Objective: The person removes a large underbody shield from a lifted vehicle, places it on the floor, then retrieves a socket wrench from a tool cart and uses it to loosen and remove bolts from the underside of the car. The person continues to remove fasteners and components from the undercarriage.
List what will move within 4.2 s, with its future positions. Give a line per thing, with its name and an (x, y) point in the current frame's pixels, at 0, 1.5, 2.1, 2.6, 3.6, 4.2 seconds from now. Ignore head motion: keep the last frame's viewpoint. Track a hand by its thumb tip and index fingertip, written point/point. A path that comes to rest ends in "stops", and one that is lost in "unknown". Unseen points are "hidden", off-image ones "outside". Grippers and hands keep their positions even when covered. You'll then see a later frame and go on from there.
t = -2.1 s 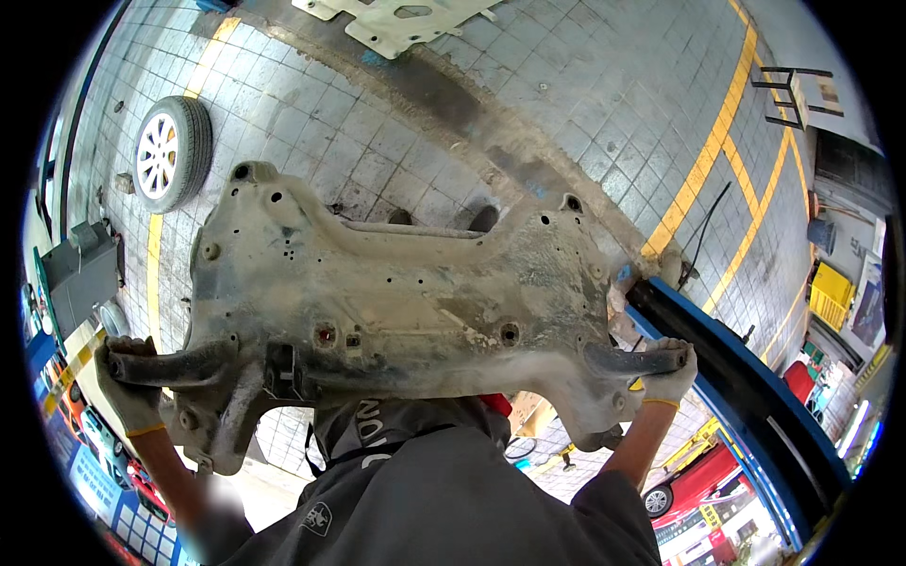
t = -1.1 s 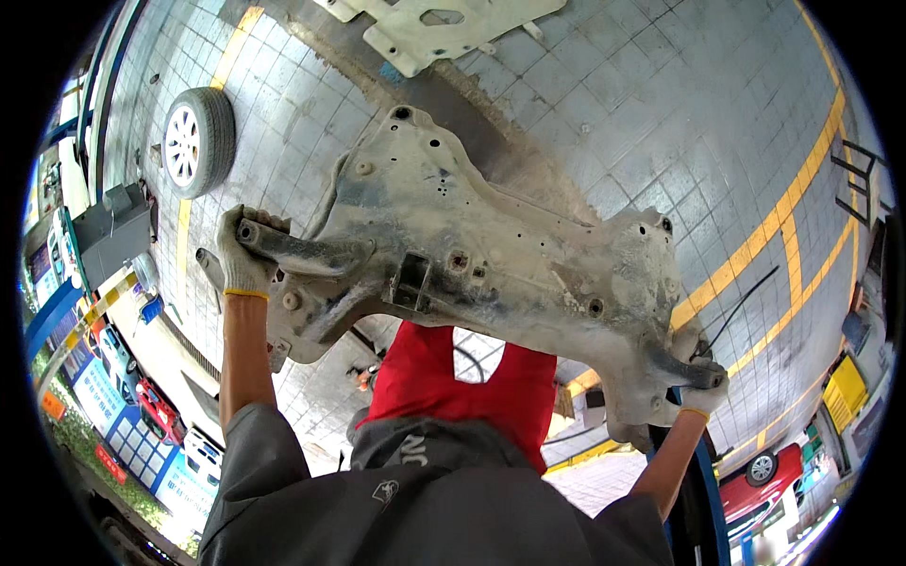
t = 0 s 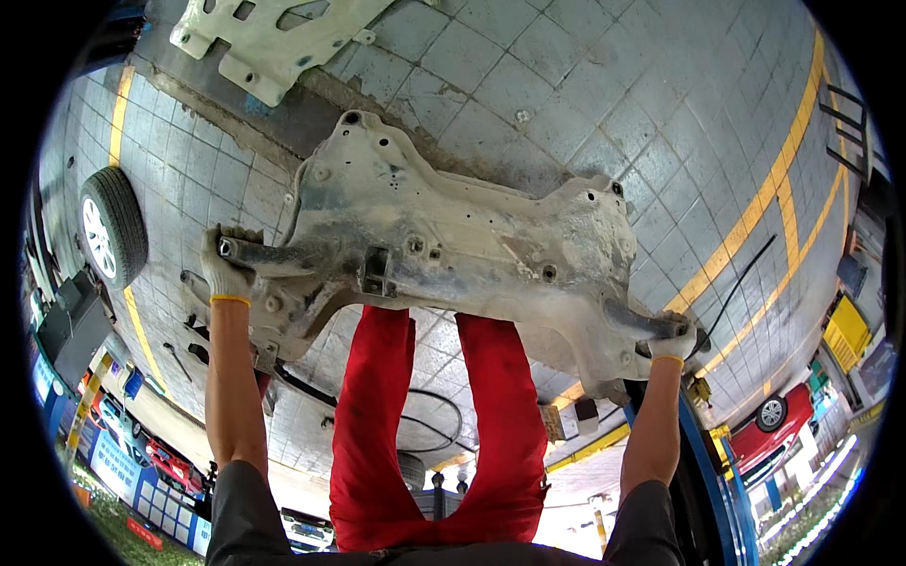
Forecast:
gray metal car subframe: (453, 243) (448, 206) (464, 204) stops
round metal washer: hidden (282, 198) (282, 192) (283, 175) (415, 233) (421, 234)
left hand: (216, 225)/(224, 234) (268, 253)/(279, 263) (288, 197)/(275, 181) (294, 179)/(285, 173) (419, 242)/(418, 222) (421, 243)/(422, 218)
right hand: (688, 318)/(681, 317) (645, 306)/(641, 297) (649, 304)/(640, 295) (645, 310)/(639, 302) (633, 217)/(645, 209) (525, 110)/(528, 101)

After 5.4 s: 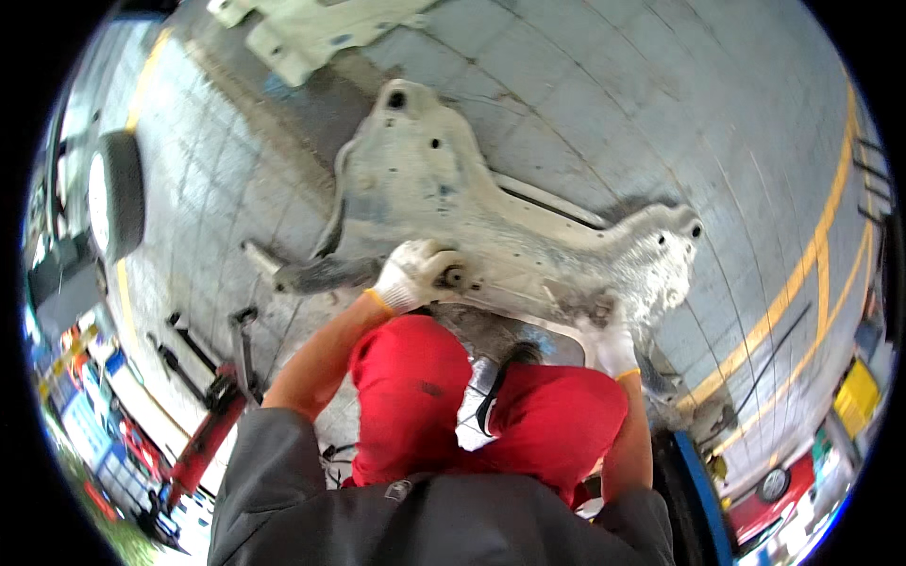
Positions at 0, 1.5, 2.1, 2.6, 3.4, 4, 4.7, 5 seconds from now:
red transmission jack with flat steel top: (201, 446) (201, 446) (153, 435) (153, 427) (141, 430) (137, 438) (136, 442) (131, 441)
left hand: (453, 298)/(460, 257) outside/(210, 564) (181, 546)/(182, 545) (174, 539)/(176, 538) (155, 512)/(161, 508) (146, 499)/(154, 497) (142, 487)/(150, 488) (138, 482)/(145, 482)
right hand: (580, 313)/(595, 296) (157, 539)/(159, 513) (131, 521)/(121, 498) (111, 480)/(103, 459) (106, 466)/(101, 448) (107, 460)/(105, 444) (109, 450)/(109, 438) (108, 446)/(107, 434)

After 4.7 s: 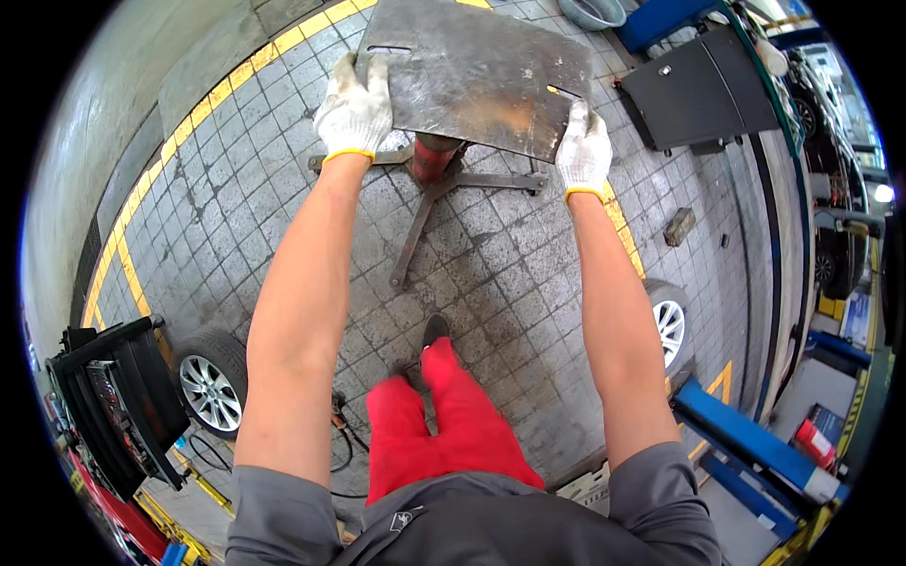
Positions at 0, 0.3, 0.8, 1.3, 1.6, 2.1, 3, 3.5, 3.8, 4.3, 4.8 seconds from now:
red transmission jack with flat steel top: (470, 92) (473, 28) outside (437, 22) (437, 22) (437, 22) hidden hidden hidden hidden hidden
dark cordless impact wrench: hidden hidden hidden (143, 442) (143, 442) (143, 442) (149, 448) (166, 431) (155, 435) (107, 430) (133, 464)
long steel socket extension bar: hidden hidden hidden hidden hidden (111, 411) (105, 415) (119, 401) (110, 408) (101, 398) (93, 387)
left hand: (380, 56)/(349, 54) outside outside (305, 326)/(313, 341) (352, 414)/(365, 425) (246, 423)/(264, 423) (114, 419)/(123, 429) (145, 427)/(141, 424) (133, 432)/(131, 431) (85, 432)/(94, 433) (108, 456)/(114, 460)
right hand: (580, 100)/(583, 111) (569, 36)/(575, 54) (582, 9)/(589, 13) outside/(569, 1) (496, 42)/(498, 65) (176, 155)/(186, 154) (108, 397)/(114, 390) (93, 361)/(100, 356) (90, 380)/(92, 375) (73, 417)/(79, 429) (94, 411)/(96, 407)

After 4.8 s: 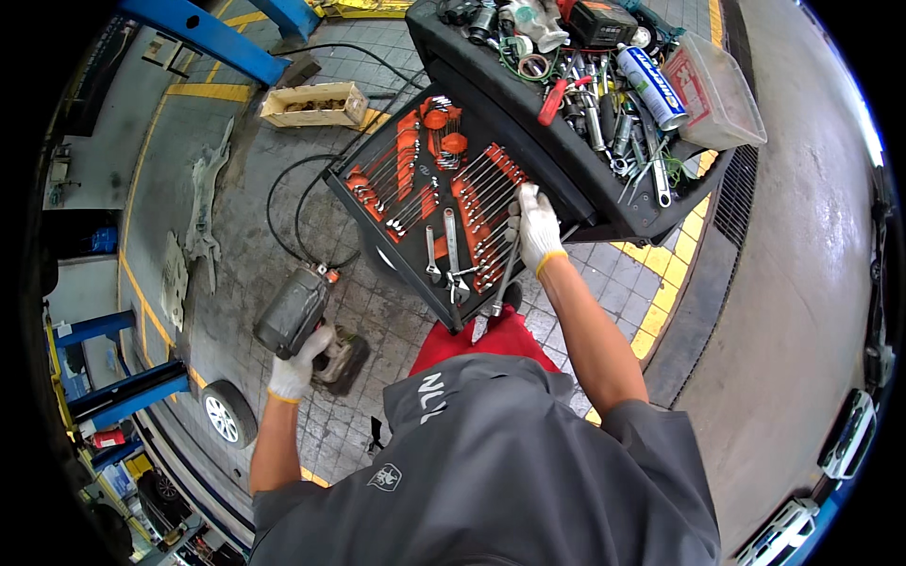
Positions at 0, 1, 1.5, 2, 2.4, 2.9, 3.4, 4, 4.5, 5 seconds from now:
dark cordless impact wrench: (309, 328) (434, 247) (583, 150) (631, 219) (651, 300) (640, 343) (637, 355) (662, 305) outside outside
long steel socket extension bar: (507, 269) (470, 262) (455, 259) stops
chrome ratchet wrench with black handle: (606, 113) (606, 113) (606, 113) (606, 113) (606, 113) (599, 88) (579, 82) (451, 204) (394, 293) (372, 329)
left hand: (325, 338)/(322, 326) (448, 235)/(456, 217) (586, 114)/(607, 127) (658, 198)/(648, 198) (648, 297)/(645, 265) (614, 121)/(591, 98) (596, 70)/(592, 75) (443, 254)/(462, 216) (397, 330)/(403, 300) (378, 355)/(374, 330)
right hand: (521, 189)/(516, 201) (463, 322)/(475, 258) (607, 228)/(650, 167) (622, 266)/(661, 217) (630, 300)/(644, 283) (647, 336)/(650, 323) (644, 352)/(643, 332) (677, 298)/(665, 273) outside outside

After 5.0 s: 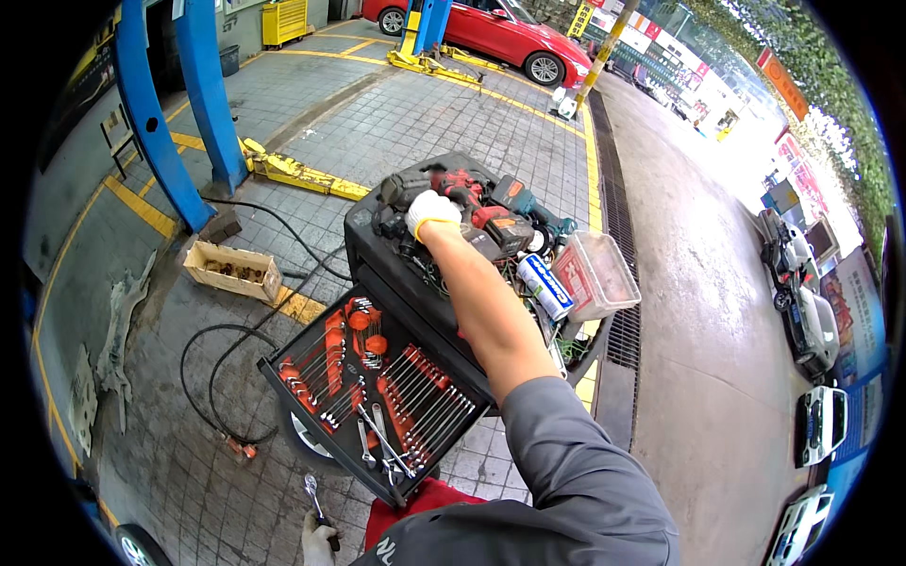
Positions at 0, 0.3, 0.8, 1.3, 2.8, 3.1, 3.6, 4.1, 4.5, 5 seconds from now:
dark cordless impact wrench: (432, 212) (443, 228) (464, 247) stops
chrome ratchet wrench with black handle: (320, 509) (317, 505) (385, 442) (514, 470) (451, 526) (472, 498) (440, 466) stops
black drawer with orange wrench racks: (375, 393) (375, 393) (375, 393) (375, 394) (363, 403) (354, 414) (344, 421) (356, 421) hidden hidden
left hand: (331, 531)/(321, 509) (327, 527)/(319, 505) (396, 469)/(389, 442) (367, 450)/(343, 463) (402, 417)/(402, 422) (409, 428)/(402, 433) (394, 467)/(381, 468) (399, 455)/(389, 455) (450, 401)/(443, 392) (487, 395)/(483, 383)
right hand: (414, 208)/(422, 208) (427, 219)/(431, 219) (395, 408)/(392, 403) (516, 428)/(498, 436) (456, 513)/(451, 512) (454, 495)/(468, 493) (431, 468)/(443, 451) stops

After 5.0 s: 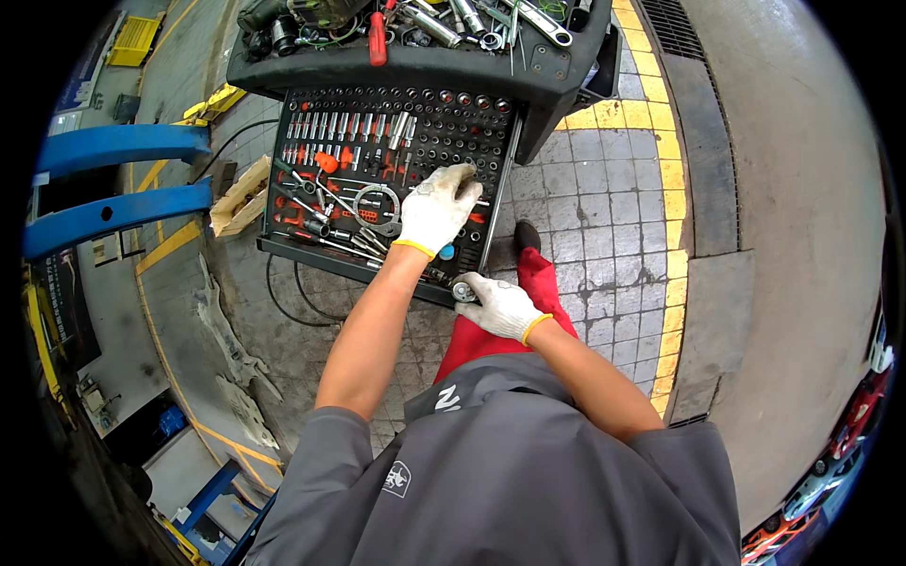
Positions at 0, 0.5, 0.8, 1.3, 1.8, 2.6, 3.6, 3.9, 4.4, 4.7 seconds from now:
chrome ratchet wrench with black handle: (464, 293) (465, 295) (465, 298) (464, 297) (481, 282) (383, 541) outside outside stops
black drawer with socket set: (389, 184) (387, 184) (385, 185) (385, 188) (360, 174) stops
small chrome socket: hidden hidden hidden hidden (397, 192) (380, 530) outside hidden hidden hidden
left hand: (475, 185)/(468, 168) (464, 174)/(457, 159) (460, 144)/(462, 134) (470, 146)/(465, 140) (379, 203)/(383, 193) (374, 537)/(377, 525) outside outside stops
right hand: (461, 308)/(462, 282) (463, 310)/(460, 286) (463, 311)/(458, 288) (464, 311)/(459, 289) (466, 241)/(439, 264) (365, 544)/(367, 534) outside outside outside outside

